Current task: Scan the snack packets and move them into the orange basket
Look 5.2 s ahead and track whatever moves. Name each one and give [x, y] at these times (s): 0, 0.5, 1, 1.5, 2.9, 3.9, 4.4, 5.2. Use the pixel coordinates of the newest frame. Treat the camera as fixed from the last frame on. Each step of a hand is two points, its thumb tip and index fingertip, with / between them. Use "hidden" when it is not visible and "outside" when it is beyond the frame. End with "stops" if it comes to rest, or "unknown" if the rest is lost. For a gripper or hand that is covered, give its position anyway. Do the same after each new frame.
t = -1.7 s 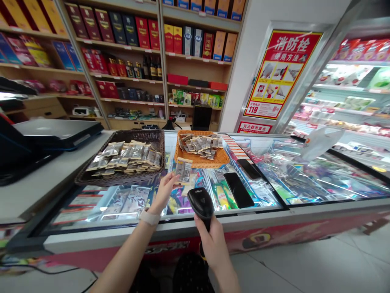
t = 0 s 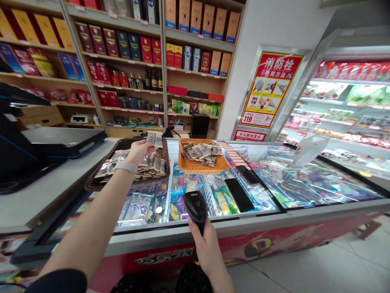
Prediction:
black handheld barcode scanner: [196, 207] [207, 204] [224, 203] [217, 203] [202, 208] [199, 211] [200, 208] [176, 205]
small clear snack packet: hidden hidden [186, 150] [187, 150] [180, 181] [188, 184] [180, 180] [150, 148]
left hand: [154, 143]/[155, 143] [179, 157]/[181, 154] [187, 156]/[188, 156] [182, 154]/[183, 153] [188, 187]/[188, 189] [189, 185]/[188, 186] [188, 186]/[184, 181] [158, 152]/[155, 150]
right hand: [192, 218]/[190, 210] [203, 215]/[200, 208] [221, 212]/[217, 204] [214, 213]/[210, 206] [197, 220]/[194, 212] [195, 222]/[194, 213] [196, 220]/[194, 212] [172, 221]/[170, 212]

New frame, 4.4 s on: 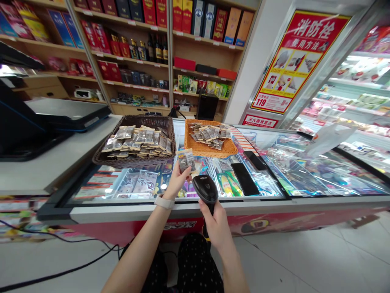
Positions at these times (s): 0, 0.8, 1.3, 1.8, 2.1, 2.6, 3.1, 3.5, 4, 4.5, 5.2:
black handheld barcode scanner: [205, 190] [182, 185] [228, 184] [236, 185] [219, 183] [196, 190] [196, 191] [196, 186] [199, 186] [234, 184] [240, 188]
small clear snack packet: [186, 161] [154, 127] hidden hidden hidden hidden hidden hidden hidden hidden hidden
small clear snack packet: hidden hidden hidden [203, 130] [201, 145] [185, 166] [186, 167] [164, 134] [134, 122] hidden hidden
left hand: [194, 167]/[189, 163] [163, 131]/[160, 129] [205, 138]/[202, 140] [209, 133]/[208, 136] [199, 150]/[193, 157] [183, 170]/[182, 174] [183, 171]/[182, 175] [158, 137]/[160, 139] [144, 125]/[141, 122] [201, 139]/[200, 135] [204, 132]/[201, 128]
right hand: [201, 200]/[199, 192] [178, 199]/[176, 191] [225, 191]/[219, 186] [234, 192]/[227, 189] [217, 191]/[212, 185] [193, 198]/[191, 194] [192, 199]/[190, 194] [193, 195]/[189, 192] [197, 196]/[192, 193] [232, 191]/[225, 187] [238, 195]/[230, 192]

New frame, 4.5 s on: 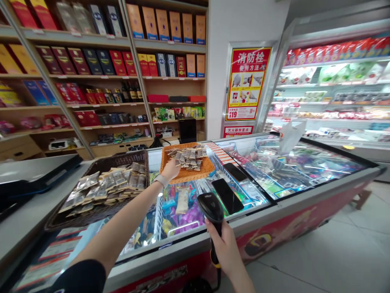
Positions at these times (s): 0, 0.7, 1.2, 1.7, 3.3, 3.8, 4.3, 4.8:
black handheld barcode scanner: [211, 208] [219, 211] [184, 218] [176, 226] [171, 221] [207, 211] [213, 209] [189, 211]
small clear snack packet: hidden [178, 155] [174, 190] [167, 195] [105, 168] hidden hidden hidden
left hand: [179, 165]/[178, 160] [180, 157]/[177, 153] [166, 196]/[166, 190] [162, 204]/[159, 198] [113, 164]/[112, 168] unknown
right hand: [207, 218]/[204, 214] [215, 220]/[211, 217] [179, 233]/[180, 223] [171, 238]/[173, 231] [165, 236]/[165, 229] [203, 222]/[200, 218] [210, 219]/[207, 217] [185, 224]/[183, 216]

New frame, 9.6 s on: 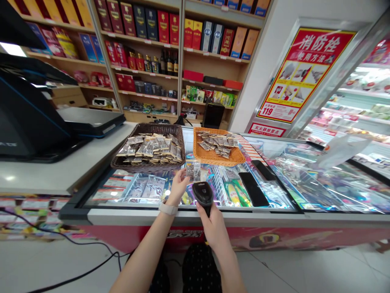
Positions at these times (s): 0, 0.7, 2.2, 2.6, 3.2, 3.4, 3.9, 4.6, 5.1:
black handheld barcode scanner: [203, 195] [178, 188] [230, 191] [224, 185] [199, 192] [197, 193] [197, 193] [199, 193] [198, 190]
small clear snack packet: [193, 171] [139, 126] hidden hidden hidden hidden hidden hidden hidden
small clear snack packet: hidden hidden hidden [206, 137] [189, 168] [188, 168] [189, 169] [188, 168] [179, 158]
left hand: [191, 177]/[189, 168] [137, 127]/[136, 122] unknown
right hand: [198, 202]/[198, 197] [173, 200]/[173, 193] [229, 198]/[225, 195] [221, 194]/[218, 189] [194, 202]/[193, 196] [193, 202]/[193, 196] [193, 202]/[193, 195] [193, 202]/[194, 197] [193, 197]/[191, 193]

